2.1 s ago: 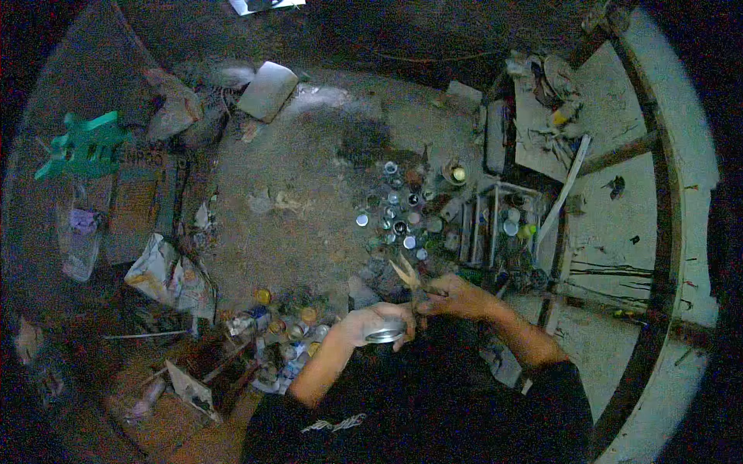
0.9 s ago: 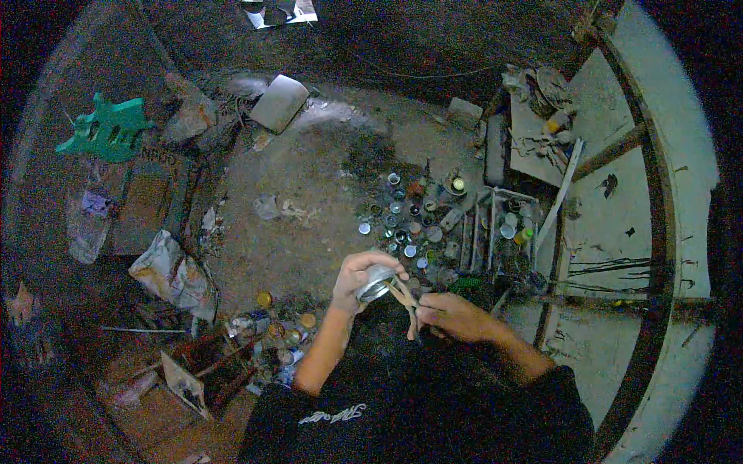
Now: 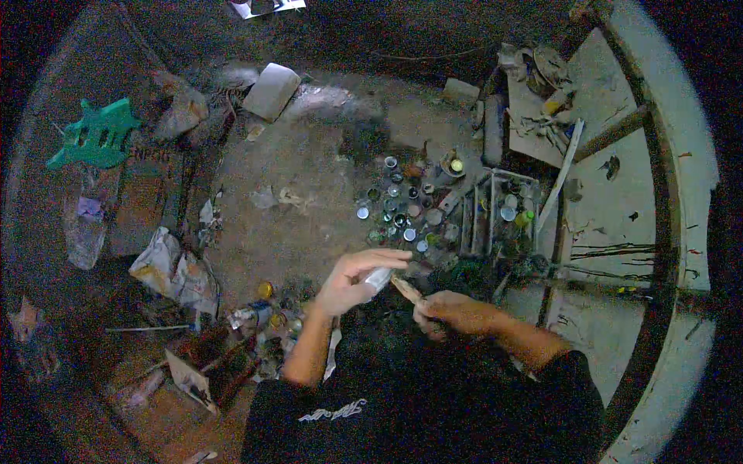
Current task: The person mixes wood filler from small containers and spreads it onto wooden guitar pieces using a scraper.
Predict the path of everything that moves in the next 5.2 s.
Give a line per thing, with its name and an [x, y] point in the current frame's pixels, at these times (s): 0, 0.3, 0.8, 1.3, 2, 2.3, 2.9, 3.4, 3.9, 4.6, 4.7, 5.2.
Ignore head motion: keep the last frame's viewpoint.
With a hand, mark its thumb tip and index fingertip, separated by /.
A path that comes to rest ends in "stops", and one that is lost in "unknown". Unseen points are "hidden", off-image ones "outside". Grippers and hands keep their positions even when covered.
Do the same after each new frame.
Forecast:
round metal can lid: [376, 280] [382, 283] [381, 284] [392, 269] [368, 279] [378, 299] [435, 389] [447, 454] outside [535, 459] [544, 459] [571, 445]
clear plastic cup: [369, 275] [373, 279] [364, 262] [385, 254] [373, 277] [387, 303] [442, 399] [452, 457] outside [544, 461] [551, 460] [573, 439]
small white bottle: hidden hidden [366, 263] [384, 255] hidden hidden hidden [453, 456] outside [541, 454] [547, 451] [573, 440]
metal pliers: [411, 293] [413, 301] [413, 293] [415, 289] [384, 342] hidden hidden hidden hidden hidden hidden hidden
left hand: [382, 289]/[402, 263] [394, 279]/[395, 273] [342, 240]/[369, 237] [383, 274]/[399, 244] [370, 273]/[392, 259] [384, 292]/[411, 282] [456, 390]/[460, 395] [459, 454]/[455, 454] outside [549, 461]/[547, 456] [554, 460]/[554, 456] [581, 433]/[574, 433]
right hand: [417, 307]/[430, 328] [412, 320]/[432, 326] [414, 312]/[430, 316] [412, 305]/[414, 308] [371, 353]/[369, 355] [395, 334]/[398, 336] [403, 388]/[399, 384] [392, 419]/[393, 415] [425, 448]/[424, 444] [536, 458]/[534, 460] [543, 459]/[545, 461] [575, 449]/[573, 443]

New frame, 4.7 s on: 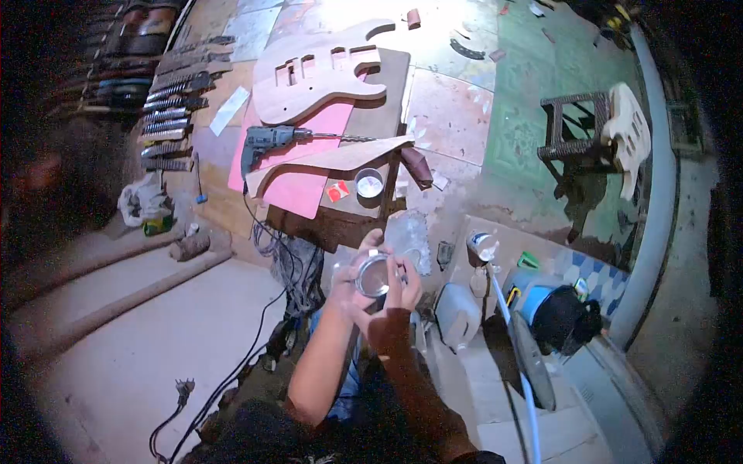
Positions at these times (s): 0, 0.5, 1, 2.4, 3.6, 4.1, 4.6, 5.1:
round metal can lid: [375, 276] [354, 150] [370, 122] stops
clear plastic cup: [365, 271] [333, 174] [295, 188] [370, 234] [321, 203] [329, 196] [326, 210] [326, 210]
small white bottle: [333, 286] [333, 171] [296, 184] [370, 231] [314, 203] [317, 192] [319, 183] [319, 183]
red plastic scraper card: [338, 191] [338, 191] [338, 191] hidden hidden [313, 187] [341, 157] [357, 157]
left hand: [353, 274]/[379, 234] [286, 163]/[334, 145] [251, 191]/[287, 164] [357, 251]/[351, 242] [308, 221]/[304, 206] [314, 211]/[312, 207] [378, 195]/[343, 209] [381, 177]/[357, 190]
right hand: [361, 291]/[397, 261] [345, 157]/[355, 145] [368, 113]/[372, 122] [331, 197]/[319, 195] [318, 196]/[316, 187] [315, 186]/[312, 172] [333, 153]/[333, 152] [357, 149]/[347, 147]

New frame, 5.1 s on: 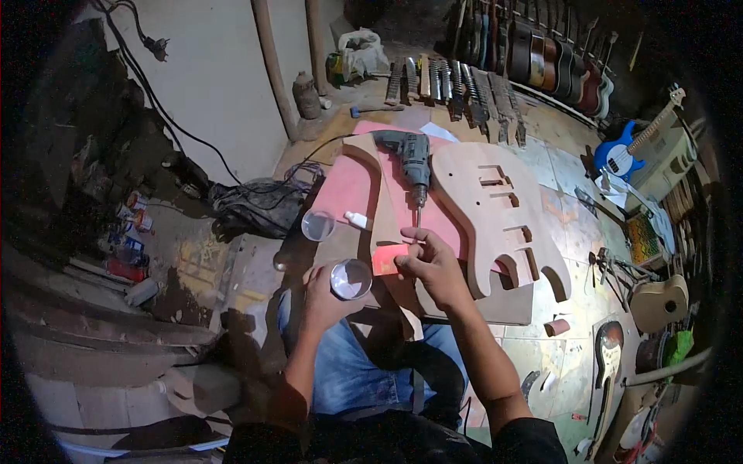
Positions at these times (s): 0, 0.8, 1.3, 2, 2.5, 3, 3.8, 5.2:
red plastic scraper card: [390, 259] [380, 281] [392, 292] [392, 284] [389, 289] [464, 330] [450, 328] [434, 353]
left hand: [363, 297]/[344, 264] [375, 303]/[375, 291] [379, 290]/[388, 291] [391, 295]/[389, 291] [384, 298]/[383, 293] [463, 333]/[453, 334] [440, 319]/[439, 318] [427, 356]/[420, 351]
right hand: [402, 257]/[404, 245] [391, 291]/[397, 289] [406, 290]/[403, 293] [402, 292]/[401, 282] [420, 291]/[421, 284] [482, 340]/[486, 332] [483, 329]/[483, 324] [449, 351]/[448, 347]

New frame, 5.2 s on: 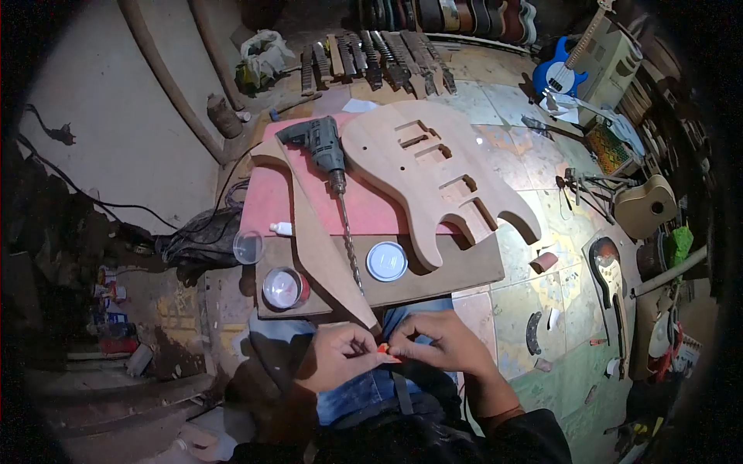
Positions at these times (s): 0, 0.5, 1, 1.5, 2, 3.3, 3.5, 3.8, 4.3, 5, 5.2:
red plastic scraper card: [387, 351] [382, 350] [386, 359] [443, 367] [474, 317] hidden hidden [470, 272] [279, 256] [231, 283] [230, 286]
red utility knife: [598, 341] [598, 341] [598, 341] [598, 341] [598, 341] [584, 346] [582, 346] [557, 358] [613, 205] [528, 262] [522, 261]
left hand: [381, 356]/[374, 352] [381, 354]/[376, 347] [377, 373]/[365, 374] [445, 364]/[434, 356] [480, 322]/[470, 318] unknown
right hand: [400, 348]/[398, 343] [397, 351]/[397, 343] [381, 366]/[382, 358] [489, 350]/[487, 342] [479, 365]/[507, 368] unknown

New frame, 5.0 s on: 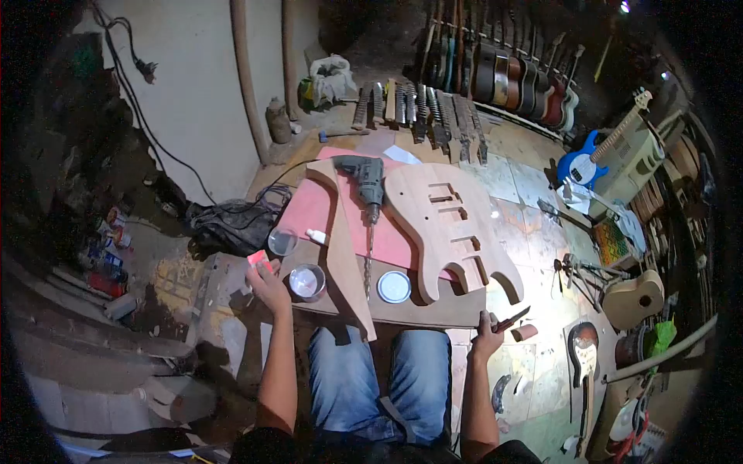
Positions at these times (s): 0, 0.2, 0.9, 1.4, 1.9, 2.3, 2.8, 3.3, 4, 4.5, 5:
red plastic scraper card: [261, 263] [260, 265] [247, 278] [351, 296] [360, 296] [358, 287] [364, 289] [365, 284] [373, 293] [373, 290] [380, 293]
red utility knife: [509, 321] [505, 319] [508, 332] [381, 316] [381, 312] [376, 301] [380, 290] [394, 281] [384, 299] [382, 299] [391, 297]
left hand: [259, 263]/[262, 264] [259, 264]/[264, 267] [251, 279]/[254, 276] [350, 306]/[359, 299] [351, 299]/[364, 302] [348, 287]/[362, 295] [352, 287]/[366, 284] [371, 291]/[375, 288] [379, 306]/[383, 300] [373, 303]/[382, 296] [375, 300]/[384, 299]
right hand: [488, 312]/[489, 320] [485, 312]/[485, 318] [506, 331]/[495, 331] [396, 324]/[398, 312] [389, 320]/[386, 278] [382, 312]/[380, 272] [387, 299]/[386, 277] [407, 286]/[406, 255] [395, 305]/[384, 278] [389, 308]/[390, 274] [401, 310]/[394, 274]

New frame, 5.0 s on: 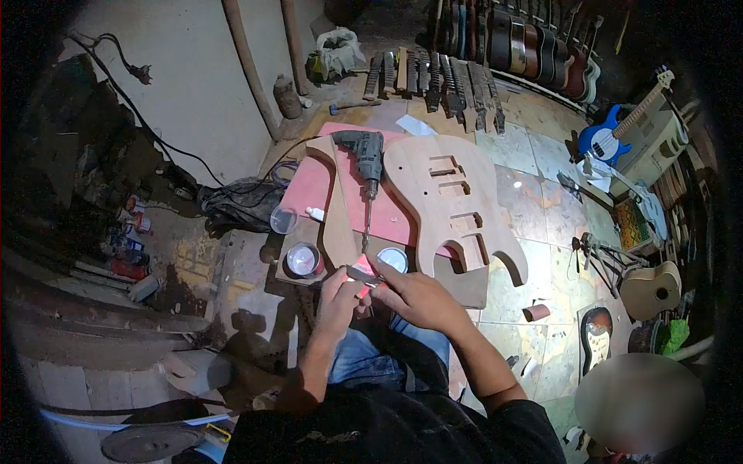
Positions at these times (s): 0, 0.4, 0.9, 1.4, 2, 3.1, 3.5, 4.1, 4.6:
red plastic scraper card: [362, 275] [359, 271] [359, 280] [364, 292] [369, 282] [365, 262] [376, 270] [352, 258] [348, 262]
red utility knife: [371, 280] [368, 277] [384, 293] [380, 281] [388, 272] [407, 251] [416, 261] [379, 271] [373, 266]
left hand: [357, 281]/[367, 280] [353, 277]/[364, 273] [362, 297]/[371, 287] [364, 304]/[372, 293] [373, 292]/[376, 288] [361, 267]/[366, 251] [381, 278]/[378, 251] [353, 255]/[362, 255] [345, 256]/[356, 253]
right hand: [378, 294]/[375, 256] [372, 288]/[375, 257] [394, 305]/[379, 256] [390, 296]/[383, 272] [397, 278]/[387, 255] [399, 261]/[393, 253] [393, 265]/[393, 273] [379, 280]/[380, 247] [372, 276]/[372, 248]

